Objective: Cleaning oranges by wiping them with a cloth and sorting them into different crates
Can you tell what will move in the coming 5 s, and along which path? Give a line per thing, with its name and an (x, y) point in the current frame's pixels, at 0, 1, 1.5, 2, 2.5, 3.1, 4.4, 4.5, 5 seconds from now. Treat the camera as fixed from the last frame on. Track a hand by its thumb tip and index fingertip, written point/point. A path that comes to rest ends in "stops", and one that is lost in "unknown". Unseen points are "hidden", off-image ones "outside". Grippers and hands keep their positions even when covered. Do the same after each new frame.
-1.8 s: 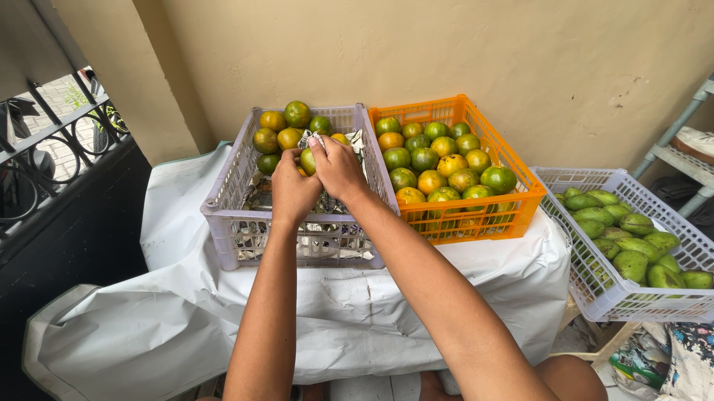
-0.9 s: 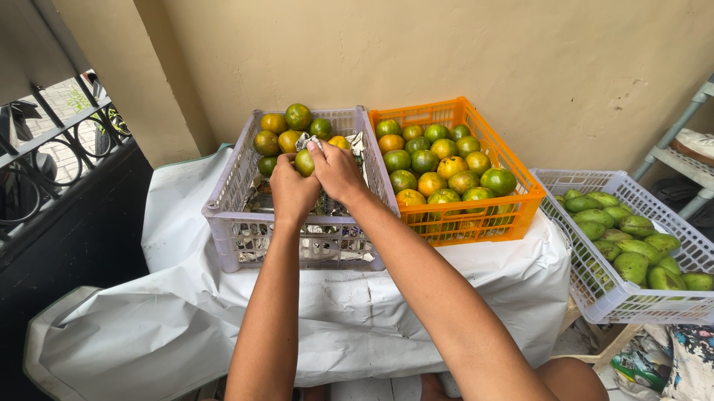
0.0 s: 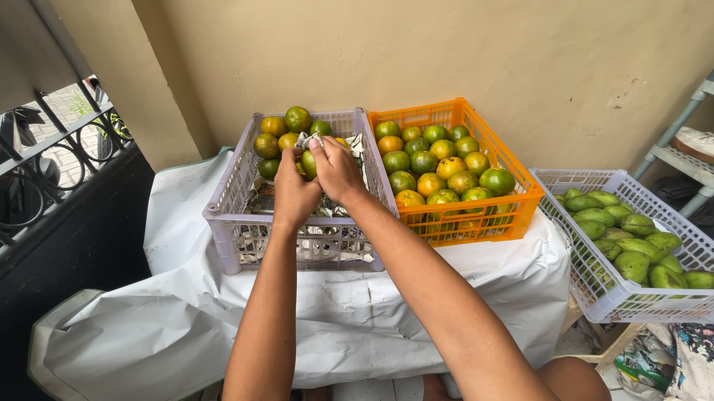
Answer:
green orange: (309, 163) (304, 158) (307, 155) (310, 162) (310, 161) (310, 161) (435, 106) (434, 111) (434, 119)
checkered cloth: (309, 141) (308, 137) (312, 134) (311, 140) (310, 139) (310, 141) (449, 127) (448, 130) (450, 106)
left hand: (320, 173)/(302, 151) (315, 162)/(299, 140) (316, 163)/(299, 141) (323, 174)/(288, 144) (324, 165)/(290, 148) (324, 167)/(295, 146) (354, 178)/(342, 164) stops
right hand: (316, 142)/(309, 147) (317, 139)/(312, 153) (319, 136)/(312, 139) (317, 139)/(311, 145) (318, 137)/(307, 148) (316, 139)/(308, 145) (428, 112)/(449, 96) (426, 117)/(447, 97) (438, 77)/(440, 78)

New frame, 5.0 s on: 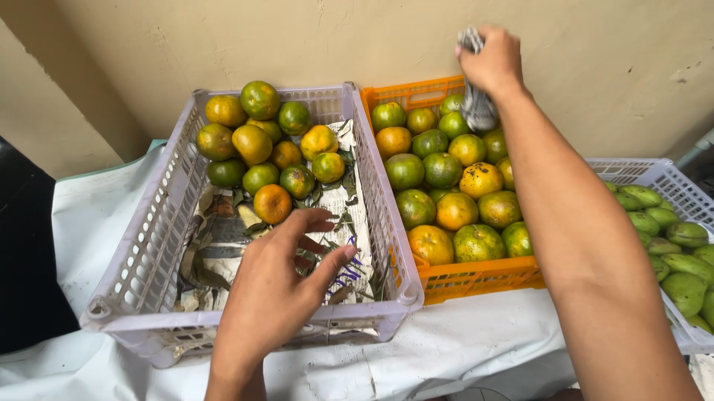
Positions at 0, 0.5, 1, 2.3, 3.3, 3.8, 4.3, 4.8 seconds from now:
ripe yellow-orange orange: (272, 203) (272, 203) (266, 228) (358, 265) outside outside (274, 389) outside
checkered cloth: (477, 95) (272, 111) (273, 192) (414, 282) (329, 345) (317, 374) (322, 352) (329, 364)
left hand: (350, 253)/(327, 224) (237, 228)/(225, 192) (226, 230)/(224, 204) (383, 294)/(332, 213) (344, 341)/(261, 288) (332, 342)/(272, 274) (322, 324)/(257, 271) (333, 333)/(278, 275)
right hand: (463, 51)/(467, 53) (278, 131)/(270, 104) (283, 219)/(281, 197) (385, 209)/(368, 188) (335, 360)/(289, 308) outside/(301, 367) (339, 377)/(300, 342) (340, 382)/(295, 341)

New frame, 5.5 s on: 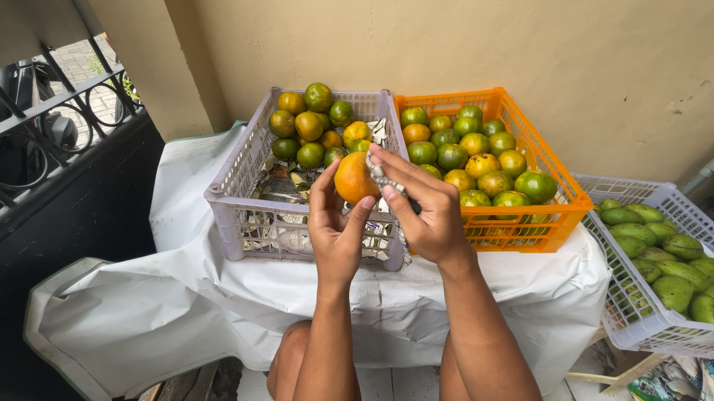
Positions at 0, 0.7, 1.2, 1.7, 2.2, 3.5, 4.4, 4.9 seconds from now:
ripe yellow-orange orange: (356, 178) (356, 178) (352, 184) (363, 184) (373, 185) (373, 185) (362, 190) (411, 201)
checkered cloth: (385, 180) (389, 189) (407, 184) (421, 179) (408, 179) (403, 199) (372, 195) (425, 183)
left hand: (371, 199)/(338, 162) (363, 196)/(338, 157) (342, 191)/(334, 157) (355, 191)/(339, 155) (362, 197)/(354, 159) (374, 197)/(363, 161) (367, 201)/(347, 159) (425, 226)/(404, 175)
right hand: (390, 186)/(369, 160) (392, 189)/(372, 172) (430, 159)/(407, 141) (423, 163)/(428, 146) (406, 166)/(403, 156) (397, 184)/(384, 161) (374, 202)/(350, 169) (451, 166)/(427, 192)

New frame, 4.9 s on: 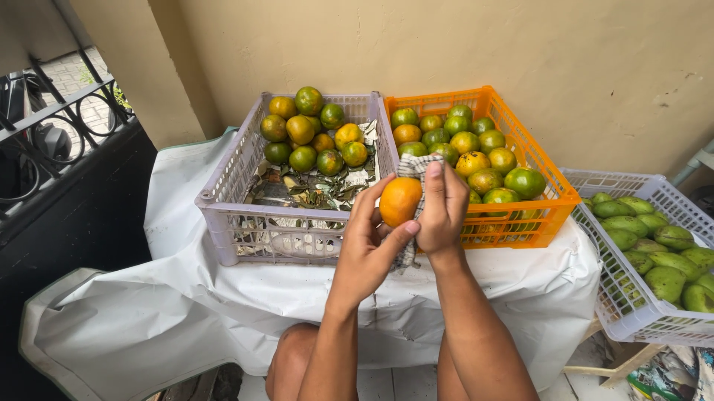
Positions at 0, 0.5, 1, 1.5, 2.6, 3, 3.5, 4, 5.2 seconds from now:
ripe yellow-orange orange: (400, 202) (390, 204) (391, 198) (392, 206) (402, 224) (396, 210) (404, 205) (406, 210) (411, 204)
checkered cloth: (414, 184) (406, 211) (401, 203) (409, 208) (421, 227) (414, 210) (419, 205) (421, 210) (431, 184)
left hand: (415, 226)/(393, 176) (394, 217)/(383, 180) (379, 209)/(381, 176) (384, 216)/(383, 182) (402, 238)/(396, 189) (393, 223)/(385, 178) (410, 225)/(392, 176) (412, 235)/(396, 179) (425, 228)/(399, 180)
right hand: (438, 166)/(416, 192) (419, 183)/(380, 184) (410, 199)/(384, 165) (427, 195)/(384, 173) (417, 203)/(385, 203) (417, 199)/(390, 184) (431, 198)/(399, 177) (429, 200)/(396, 183) (441, 198)/(418, 176)

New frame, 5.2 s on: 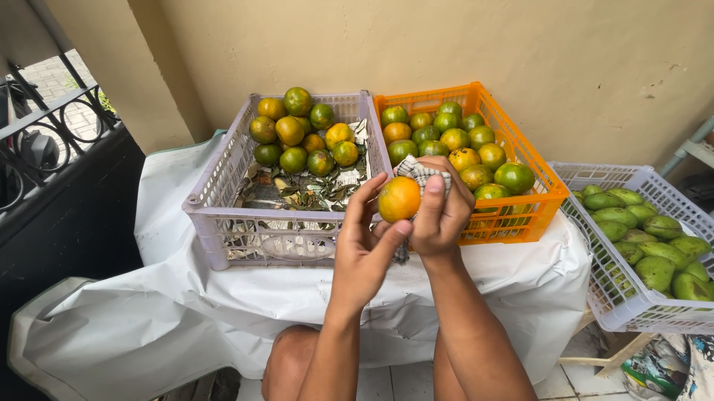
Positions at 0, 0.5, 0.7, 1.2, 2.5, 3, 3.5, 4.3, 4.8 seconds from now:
ripe yellow-orange orange: (398, 199) (384, 192) (385, 197) (378, 201) (388, 202) stops
checkered cloth: (417, 178) (407, 176) (405, 183) (400, 195) (405, 187) (399, 189) (403, 184) stops
left hand: (412, 224)/(386, 175) (397, 215)/(373, 178) (403, 211)/(377, 170) (396, 218)/(374, 185) (402, 215)/(377, 180) (397, 218)/(374, 179) (400, 215)/(380, 185) (393, 208)/(365, 179) (394, 210)/(366, 172)
right hand: (426, 193)/(404, 171) (416, 174)/(390, 165) (410, 181)/(388, 169) (399, 180)/(376, 178) (409, 183)/(387, 178) (398, 185)/(381, 180) (405, 176)/(382, 179) (415, 175)/(386, 175) (417, 171)/(385, 179)

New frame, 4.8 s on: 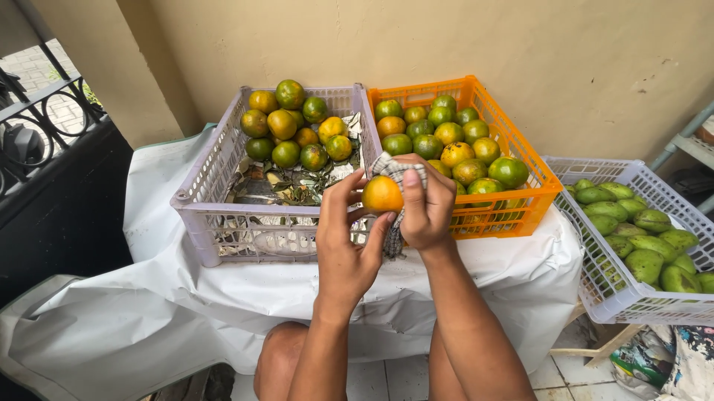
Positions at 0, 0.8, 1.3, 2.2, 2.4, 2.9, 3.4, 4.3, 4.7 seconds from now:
ripe yellow-orange orange: (383, 196) (354, 186) (357, 184) (478, 67) (456, 32) (406, 87) (404, 100) stops
checkered cloth: (398, 180) (392, 186) (384, 197) (491, 125) (476, 77) (430, 111) (436, 58) (320, 198) (325, 198)
left hand: (390, 208)/(361, 169) (355, 196)/(335, 181) (358, 199)/(346, 187) (347, 209)/(338, 188) (326, 196)/(316, 175) (330, 188)/(322, 173) (333, 194)/(327, 180) (301, 197)/(302, 189) (278, 196)/(264, 169)
right hand: (414, 167)/(380, 176) (413, 157)/(387, 174) (352, 198)/(360, 152) (493, 71)/(512, 46) (464, 36)/(477, 18) (415, 108)/(415, 76) (441, 19)/(443, 14) (317, 187)/(300, 137) (344, 195)/(344, 142)

